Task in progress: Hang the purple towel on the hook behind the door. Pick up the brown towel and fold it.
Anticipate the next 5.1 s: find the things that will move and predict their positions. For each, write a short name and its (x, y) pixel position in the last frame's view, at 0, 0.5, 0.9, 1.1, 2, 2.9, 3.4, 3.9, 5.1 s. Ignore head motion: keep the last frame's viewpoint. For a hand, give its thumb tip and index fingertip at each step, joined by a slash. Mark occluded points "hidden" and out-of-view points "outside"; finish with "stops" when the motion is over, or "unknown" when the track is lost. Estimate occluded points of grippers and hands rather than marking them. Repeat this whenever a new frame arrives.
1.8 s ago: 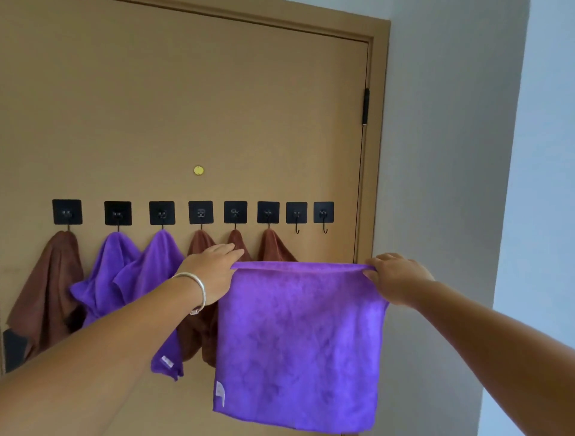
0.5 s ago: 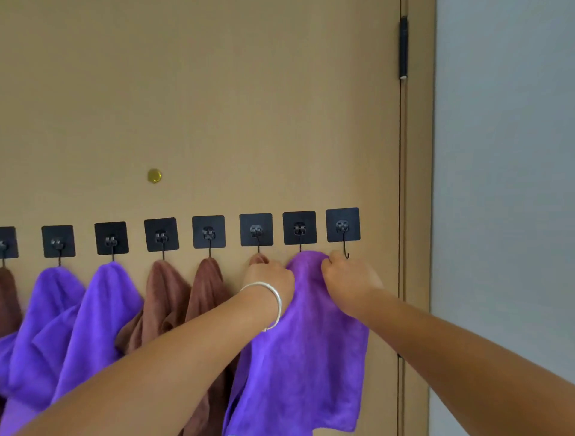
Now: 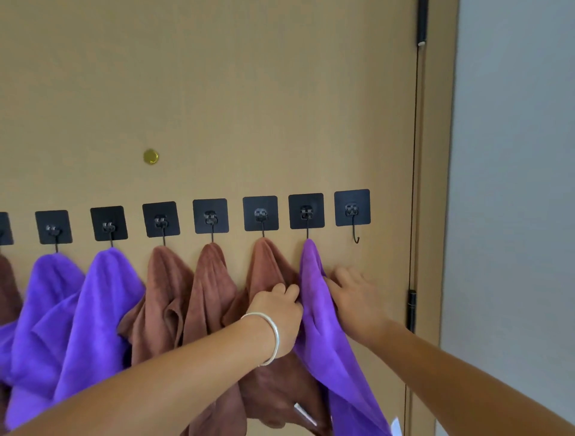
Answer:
purple towel: (331, 346) (309, 333) (309, 333) (309, 333) hidden hidden hidden hidden hidden
left hand: (294, 320)/(297, 301) (325, 268)/(335, 254) (425, 296)/(439, 243) (544, 340)/(559, 252) unknown
right hand: (327, 311)/(326, 292) (379, 306)/(377, 296) (520, 341)/(517, 292) outside unknown

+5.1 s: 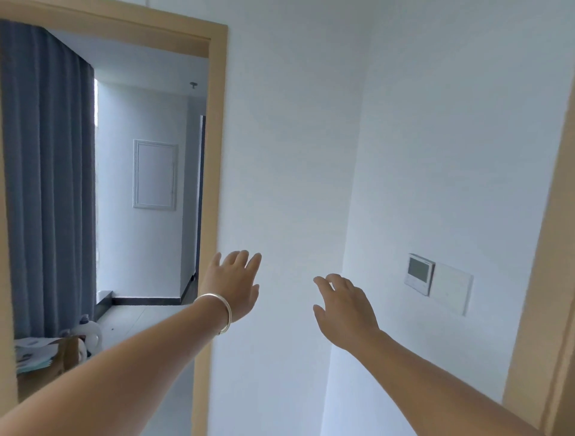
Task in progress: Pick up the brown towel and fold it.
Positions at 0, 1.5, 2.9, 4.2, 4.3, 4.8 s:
left hand: (257, 283)/(257, 251) outside unknown
right hand: (315, 302)/(316, 276) outside unknown

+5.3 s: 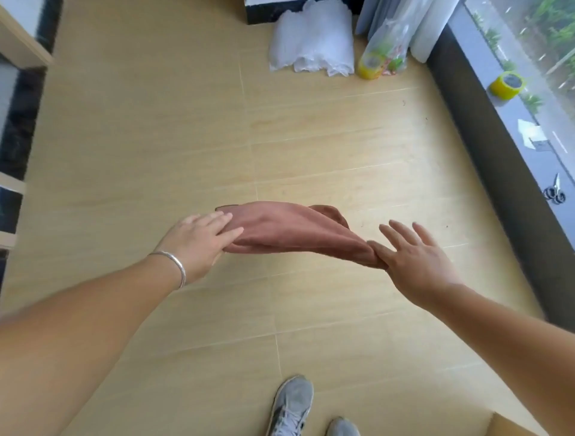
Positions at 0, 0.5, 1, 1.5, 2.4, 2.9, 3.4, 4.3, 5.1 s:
brown towel: (292, 230) (285, 281) (285, 281) (288, 285) (267, 245) (246, 271) (281, 339) (290, 315) (285, 295)
left hand: (226, 241)/(243, 222) (245, 375)/(243, 354) (249, 303)/(242, 289) (260, 294)/(245, 275) (179, 228)/(181, 218) (149, 316)/(162, 300) (232, 433)/(232, 420) (258, 289)/(256, 272) (267, 342)/(265, 315)
right hand: (385, 260)/(368, 234) (343, 368)/(338, 336) (313, 294)/(311, 274) (299, 272)/(295, 255) (340, 210)/(334, 210) (350, 297)/(361, 292) (364, 431)/(364, 420) (312, 273)/(310, 258) (313, 330)/(309, 307)

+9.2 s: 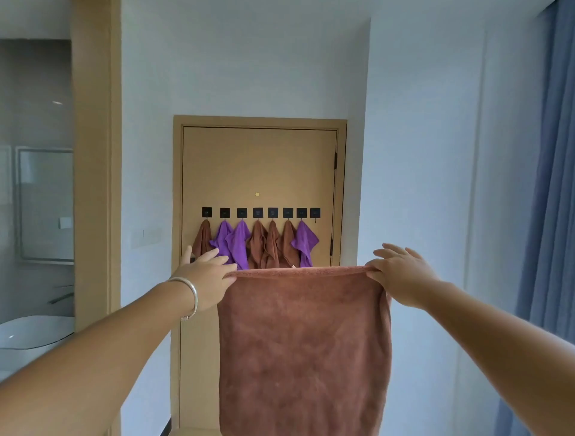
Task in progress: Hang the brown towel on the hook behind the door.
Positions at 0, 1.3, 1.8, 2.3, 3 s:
brown towel: (304, 352) (298, 268) (303, 258) (307, 242) (315, 239)
left hand: (231, 271)/(237, 260) (266, 239)/(268, 234) (278, 231)/(281, 226) (285, 226)/(297, 225) (300, 221)/(302, 219)
right hand: (369, 270)/(360, 263) (328, 239)/(329, 239) (329, 230)/(331, 233) (334, 219)/(327, 219) (324, 219)/(324, 221)

